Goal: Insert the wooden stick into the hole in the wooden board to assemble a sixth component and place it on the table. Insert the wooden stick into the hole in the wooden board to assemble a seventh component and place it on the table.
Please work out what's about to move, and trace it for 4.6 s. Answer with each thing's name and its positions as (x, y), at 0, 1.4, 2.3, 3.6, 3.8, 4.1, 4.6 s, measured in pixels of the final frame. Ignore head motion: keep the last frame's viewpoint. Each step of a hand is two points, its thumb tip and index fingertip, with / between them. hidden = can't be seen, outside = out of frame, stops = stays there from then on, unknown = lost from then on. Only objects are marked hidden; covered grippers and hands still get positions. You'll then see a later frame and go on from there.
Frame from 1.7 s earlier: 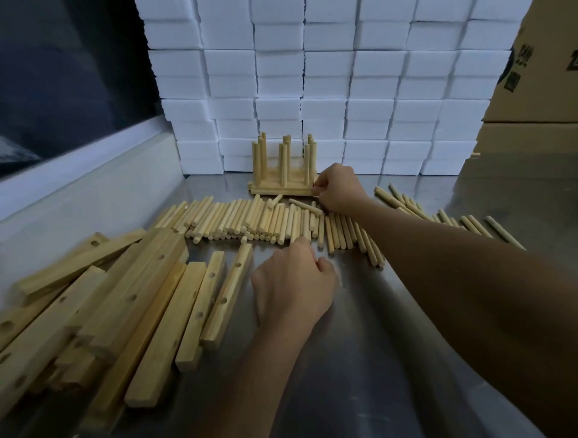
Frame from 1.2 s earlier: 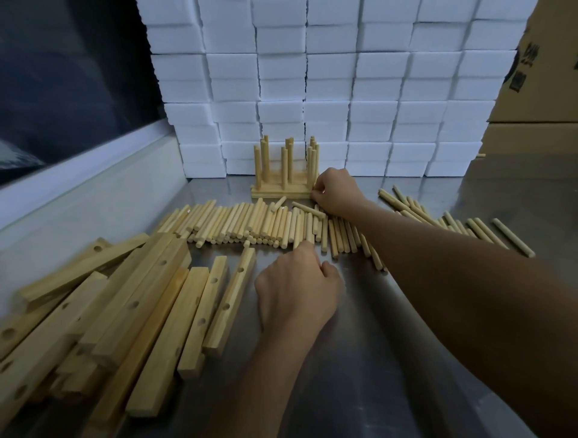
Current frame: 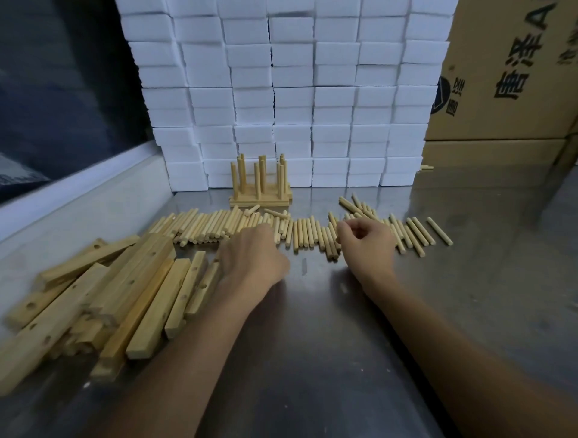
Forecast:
wooden board with three holes: (204, 289) (283, 245) (277, 240) (279, 251) (279, 252) (282, 252) (292, 258)
short round wooden stick: hidden hidden hidden (343, 216) (347, 212) (342, 219) (326, 235)
left hand: (275, 249)/(269, 248) (300, 237)/(287, 220) (274, 222)/(289, 227) (292, 226)/(292, 237) (292, 227)/(293, 239) (296, 230)/(298, 232) (313, 250)/(306, 215)
right hand: (343, 223)/(336, 234) (334, 224)/(328, 230) (338, 224)/(331, 231) (337, 235)/(351, 199) (344, 217)/(347, 194) (338, 213)/(335, 201) (315, 230)/(318, 228)

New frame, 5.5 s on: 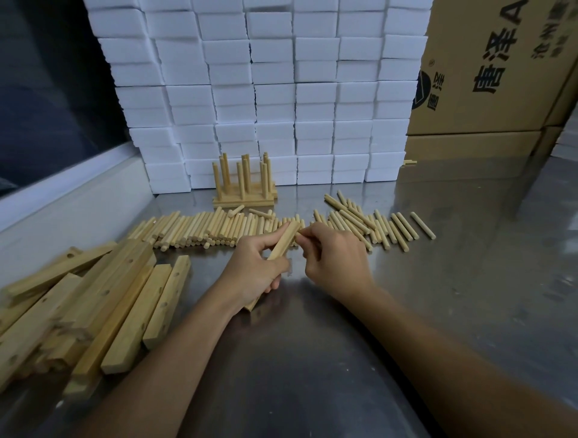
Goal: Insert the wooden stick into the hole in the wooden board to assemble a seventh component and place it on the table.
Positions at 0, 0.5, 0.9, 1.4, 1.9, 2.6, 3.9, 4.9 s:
wooden board with three holes: (275, 259) (269, 262) (279, 259) (271, 257) (261, 253) (257, 249) (262, 242) (267, 243)
short round wooden stick: (304, 232) (310, 232) (314, 215) (299, 208) (277, 198) (267, 195) (273, 193) (288, 195)
short round wooden stick: hidden hidden hidden hidden hidden (320, 219) (292, 225) (281, 220)
left hand: (286, 262)/(295, 218) (283, 249)/(291, 227) (288, 233)/(303, 238) (275, 232)/(291, 239) (263, 230)/(278, 233) (257, 234)/(268, 233) (258, 237)/(275, 234) (263, 237)/(280, 235)
right hand: (298, 234)/(301, 235) (290, 229)/(313, 225) (306, 214)/(306, 213) (302, 219)/(307, 218) (298, 238)/(312, 240) (348, 207)/(340, 215) (309, 211)/(296, 217) (278, 204)/(287, 223)

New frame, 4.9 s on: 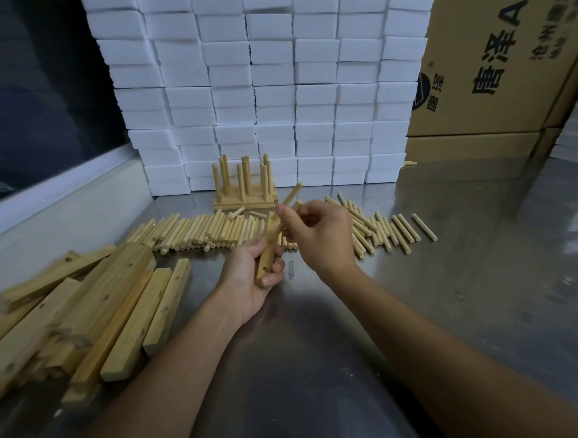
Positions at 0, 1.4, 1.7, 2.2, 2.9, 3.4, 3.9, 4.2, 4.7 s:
short round wooden stick: (289, 198) (285, 200) (275, 198) (275, 198) (266, 192) stops
short round wooden stick: (283, 223) (286, 219) (276, 218) (276, 218) (266, 213) stops
short round wooden stick: hidden hidden hidden hidden (325, 221) (319, 222) (314, 226) (310, 231) (288, 230)
left hand: (265, 240)/(281, 238) (263, 239)/(279, 233) (258, 238)/(272, 235) (260, 238)/(276, 234) (256, 232)/(270, 236) stops
right hand: (279, 207)/(288, 226) (281, 218)/(278, 221) (299, 228)/(299, 228) (324, 242)/(331, 251) (323, 234)/(324, 208) (318, 224)/(318, 212) (311, 215)/(305, 226) (307, 222)/(303, 216) (290, 226)/(284, 226)

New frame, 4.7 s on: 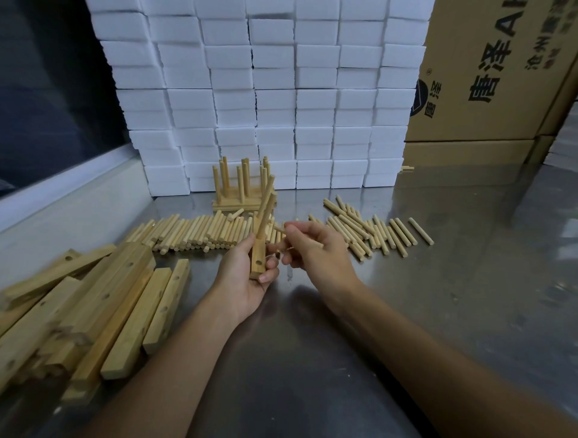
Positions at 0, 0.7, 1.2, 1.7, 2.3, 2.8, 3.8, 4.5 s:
wooden board with three holes: (259, 246) (256, 247) (261, 242) (259, 241) (250, 240) (266, 227) (256, 207) (247, 209)
short round wooden stick: (266, 194) (259, 190) (270, 194) (266, 194) (243, 194) (242, 192) (233, 190) (222, 189)
short round wooden stick: (266, 216) (258, 216) (270, 218) (268, 218) (262, 214) (274, 197) (257, 187) (247, 188)
short round wooden stick: (287, 232) (273, 242) (275, 241) (275, 239) (281, 238) (309, 204) (281, 184) (272, 187)
left hand: (255, 233)/(273, 240) (254, 235)/(282, 236) (255, 237)/(275, 239) (253, 237)/(267, 237) (250, 234)/(277, 242) (252, 237)/(255, 230) (241, 243)/(251, 247) (242, 243)/(251, 247)
right hand: (289, 228)/(284, 228) (266, 241)/(268, 252) (255, 240)/(274, 257) (255, 248)/(273, 259) (265, 266)/(265, 259) (300, 231)/(300, 228) (281, 204)/(284, 204) (281, 201)/(280, 208)

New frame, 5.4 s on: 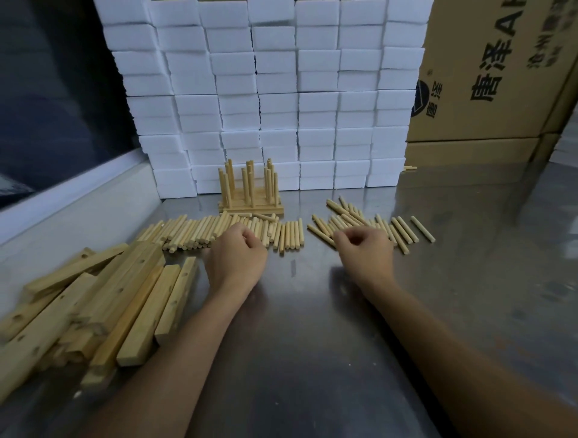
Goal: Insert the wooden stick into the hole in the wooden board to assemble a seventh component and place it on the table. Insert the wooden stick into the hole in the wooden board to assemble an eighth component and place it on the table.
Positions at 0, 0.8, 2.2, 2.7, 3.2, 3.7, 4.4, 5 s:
wooden board with three holes: (178, 298) (184, 301) (271, 249) (274, 250) (267, 247) (267, 248) (291, 249) (288, 251)
short round wooden stick: hidden hidden hidden hidden (319, 219) (290, 236) (316, 224) (315, 232)
left hand: (245, 239)/(255, 243) (252, 266)/(229, 244) (267, 230)/(277, 231) (272, 233)/(282, 235) (288, 233)/(280, 235) (287, 227)/(283, 234) (303, 239)/(303, 214) (299, 247)/(307, 217)
right hand: (339, 229)/(332, 237) (343, 230)/(335, 238) (309, 243)/(307, 247) (330, 239)/(333, 240) (328, 229)/(332, 239) (295, 244)/(298, 226) (320, 228)/(315, 214) (318, 232)/(319, 233)

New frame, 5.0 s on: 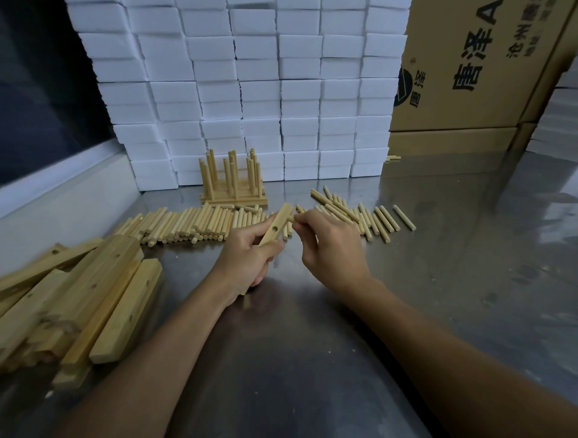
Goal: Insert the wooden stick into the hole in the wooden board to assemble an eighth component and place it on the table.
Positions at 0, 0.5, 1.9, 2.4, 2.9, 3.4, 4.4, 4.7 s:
wooden board with three holes: (266, 242) (268, 243) (253, 243) (253, 243) (250, 238) (248, 234) (265, 230) (270, 232)
short round wooden stick: (296, 222) (300, 228) (278, 198) (272, 193) (257, 182) (250, 180) (293, 187) (303, 192)
short round wooden stick: hidden hidden hidden (334, 222) (342, 200) (320, 217) (291, 230) (294, 235)
left hand: (280, 238)/(287, 207) (280, 245)/(286, 213) (259, 223)/(266, 229) (257, 221)/(267, 228) (251, 217)/(259, 219) (249, 222)/(260, 221) (271, 246)/(282, 227) (276, 248)/(288, 229)
right hand: (299, 222)/(300, 223) (305, 227)/(297, 236) (322, 234)/(337, 241) (344, 215)/(345, 217) (346, 197)/(334, 201) (321, 208)/(320, 214) (285, 227)/(284, 224) (281, 231)/(278, 225)

